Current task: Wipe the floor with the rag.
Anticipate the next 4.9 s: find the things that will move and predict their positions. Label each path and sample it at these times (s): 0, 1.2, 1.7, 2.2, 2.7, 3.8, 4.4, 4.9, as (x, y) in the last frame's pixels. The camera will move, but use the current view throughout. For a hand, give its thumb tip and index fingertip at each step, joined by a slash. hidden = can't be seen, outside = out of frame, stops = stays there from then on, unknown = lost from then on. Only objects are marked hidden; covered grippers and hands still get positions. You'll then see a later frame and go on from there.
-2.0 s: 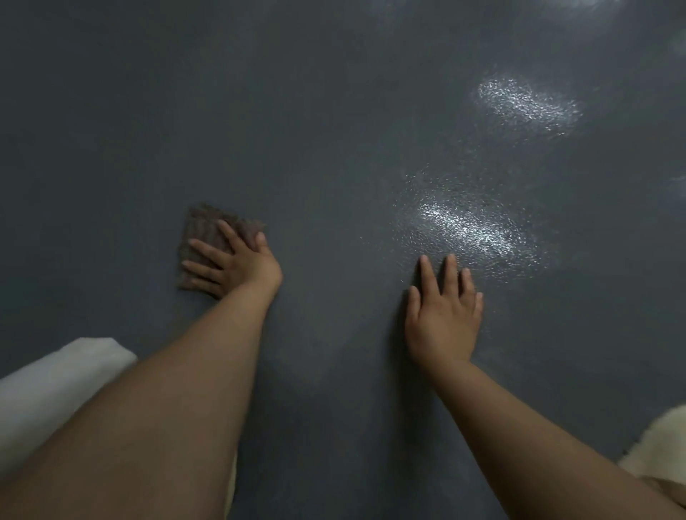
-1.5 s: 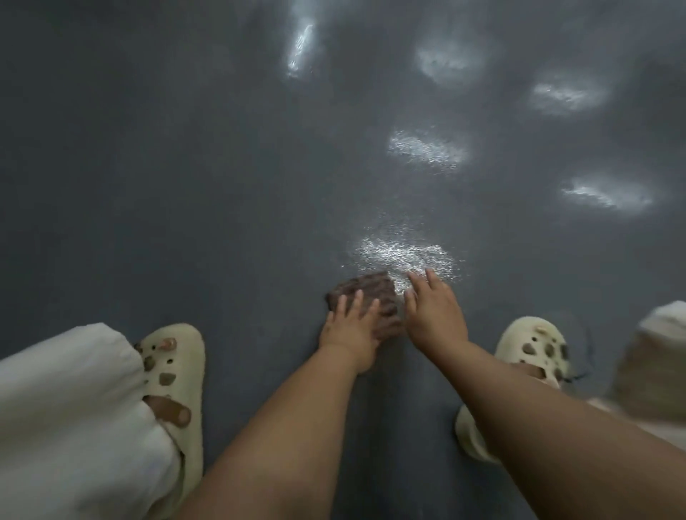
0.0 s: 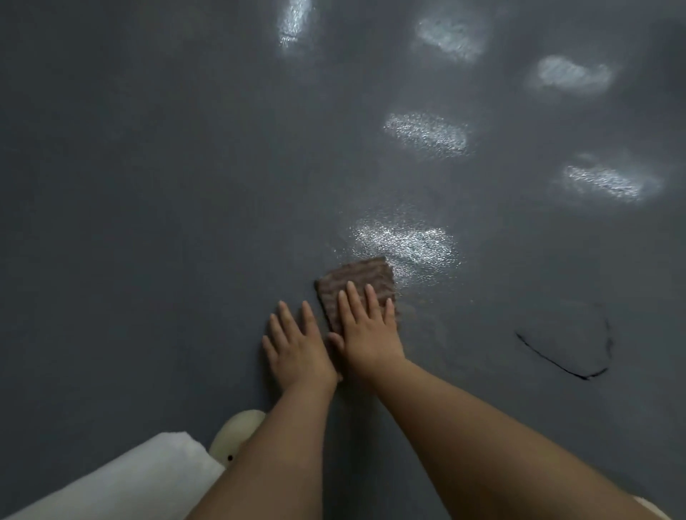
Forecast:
brown rag: (357, 295) (292, 193) (438, 215) (389, 260) (406, 301) (508, 383) (653, 401) (559, 378)
left hand: (338, 364)/(299, 297) (336, 369)/(296, 295) (340, 369)/(298, 293) (338, 369)/(297, 292) (338, 368)/(297, 296) (469, 417)/(462, 353) (529, 437)/(526, 365) (514, 433)/(512, 345)
right hand: (330, 327)/(341, 286) (266, 214)/(256, 188) (418, 231)/(419, 200) (381, 291)/(364, 254) (382, 332)/(375, 290) (481, 413)/(472, 372) (632, 413)/(639, 399) (527, 402)/(514, 373)

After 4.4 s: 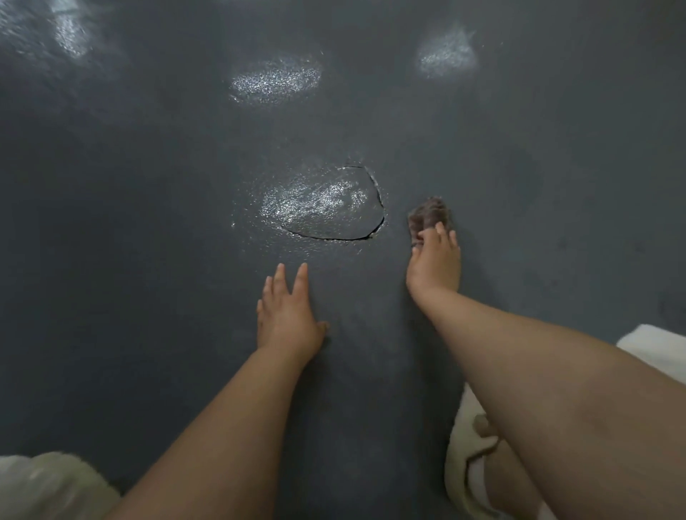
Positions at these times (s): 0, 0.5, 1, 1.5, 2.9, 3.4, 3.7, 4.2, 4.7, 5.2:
brown rag: (431, 225) (345, 251) (310, 200) (281, 181) (426, 166) (519, 216) (546, 254) (419, 269) (502, 266) (435, 326)
left hand: (326, 318)/(297, 257) (323, 321)/(282, 246) (333, 314)/(288, 250) (331, 295)/(292, 246) (364, 278)/(344, 217) (375, 325)/(370, 252) (371, 344)/(368, 268) (366, 347)/(364, 271) (367, 348)/(364, 270) (345, 343)/(354, 275)
right hand: (419, 245)/(425, 230) (319, 288)/(312, 268) (279, 228)/(267, 201) (256, 201)/(237, 182) (401, 168)/(406, 142) (491, 215)/(510, 196) (514, 245)/(536, 231) (379, 279)/(383, 258) (471, 260)/(491, 236) (389, 324)/(405, 304)

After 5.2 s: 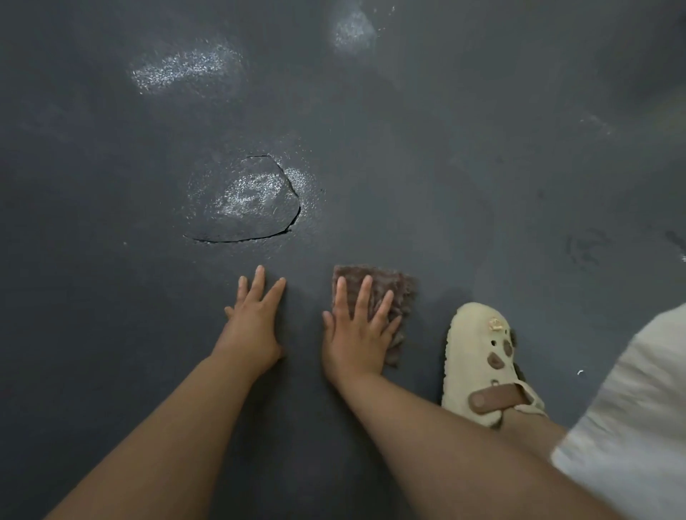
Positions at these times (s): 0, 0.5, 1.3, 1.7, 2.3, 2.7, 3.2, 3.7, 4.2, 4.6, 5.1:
brown rag: (371, 309) (437, 269) (314, 250) (286, 268) (286, 257) (260, 278) (264, 272) (256, 314) (142, 237) (230, 413) (229, 390)
left hand: (280, 348)/(279, 273) (263, 414)/(247, 324) (253, 415)/(227, 329) (170, 421)/(114, 353) (155, 395)/(127, 334) (203, 340)/(163, 302) (205, 325)/(161, 301) (224, 311)/(233, 268) (73, 247)/(73, 223) (214, 477)/(201, 481) (189, 417)/(135, 371)
right hand: (324, 316)/(340, 292) (406, 271)/(423, 245) (280, 263)/(276, 228) (208, 314)/(209, 274) (272, 269)/(285, 265) (234, 334)/(219, 321) (311, 264)/(330, 246) (268, 311)/(249, 314) (209, 228)/(192, 214) (296, 433)/(282, 422) (281, 341)/(265, 299)

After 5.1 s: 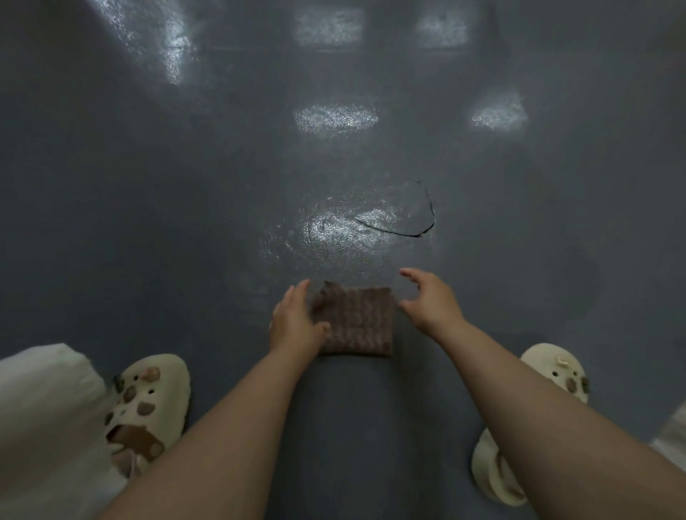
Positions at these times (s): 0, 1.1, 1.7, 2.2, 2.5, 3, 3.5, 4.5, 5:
brown rag: (355, 319) (433, 242) (410, 180) (305, 211) (399, 213) (356, 248) (347, 223) (280, 267) (195, 277)
left hand: (326, 324)/(305, 282) (313, 313)/(299, 252) (312, 311)/(300, 253) (313, 312)/(303, 254) (315, 311)/(303, 253) (290, 306)/(269, 247) (280, 313)/(254, 253) (236, 297)/(222, 259) (167, 318)/(154, 257)
right hand: (402, 300)/(399, 270) (403, 236)/(421, 219) (385, 178)/(395, 162) (287, 226)/(282, 201) (376, 222)/(384, 199) (326, 255)/(339, 232) (325, 235)/(331, 211) (247, 275)/(263, 248) (232, 306)/(228, 278)

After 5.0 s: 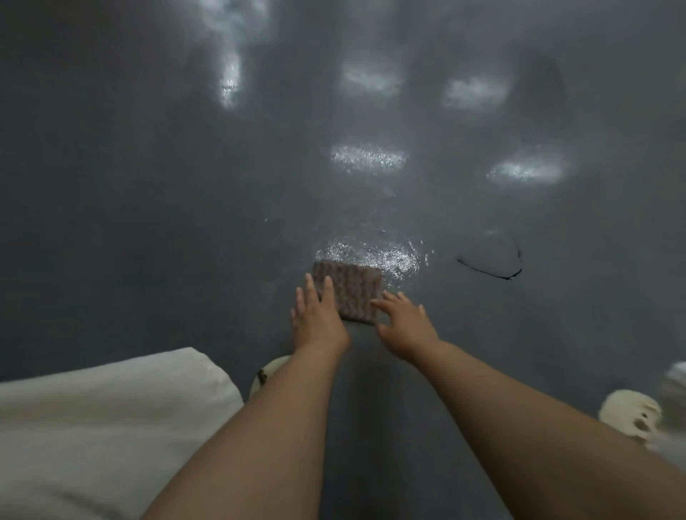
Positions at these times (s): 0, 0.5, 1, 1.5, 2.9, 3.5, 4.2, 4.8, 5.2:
brown rag: (349, 291) (355, 299) (347, 287) (350, 281) (252, 334) (242, 275) (211, 265) (202, 231) (179, 228)
left hand: (330, 322)/(321, 270) (338, 326)/(335, 265) (328, 338)/(325, 293) (257, 343)/(237, 296) (237, 364)/(185, 322) (211, 378)/(153, 332) (202, 373)/(138, 336) (194, 373)/(127, 345) (194, 373)/(126, 345)
right hand: (377, 319)/(368, 294) (381, 312)/(374, 285) (361, 306)/(365, 284) (333, 284)/(351, 262) (233, 361)/(231, 336) (217, 289)/(218, 264) (187, 281)/(185, 258) (181, 238)/(180, 220) (152, 238)/(152, 218)

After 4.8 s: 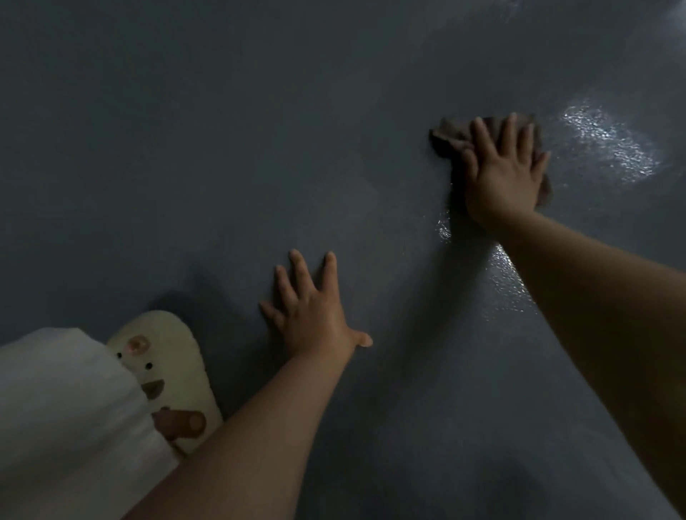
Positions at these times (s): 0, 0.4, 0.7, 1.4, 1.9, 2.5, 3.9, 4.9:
brown rag: (495, 158) (472, 132) (383, 173) (535, 181) (329, 260) (439, 249) (503, 298) (497, 408)
left hand: (371, 334)/(326, 246) (371, 334)/(326, 245) (370, 334)/(326, 247) (371, 334)/(325, 245) (268, 318)/(240, 268) (319, 370)/(270, 310) (386, 405)/(368, 328) (382, 410)/(367, 327)
right hand: (465, 150)/(478, 120) (434, 124)/(447, 92) (345, 188)/(344, 156) (495, 169)/(518, 141) (288, 288)/(283, 248) (404, 253)/(419, 215) (456, 304)/(473, 267) (457, 436)/(459, 378)

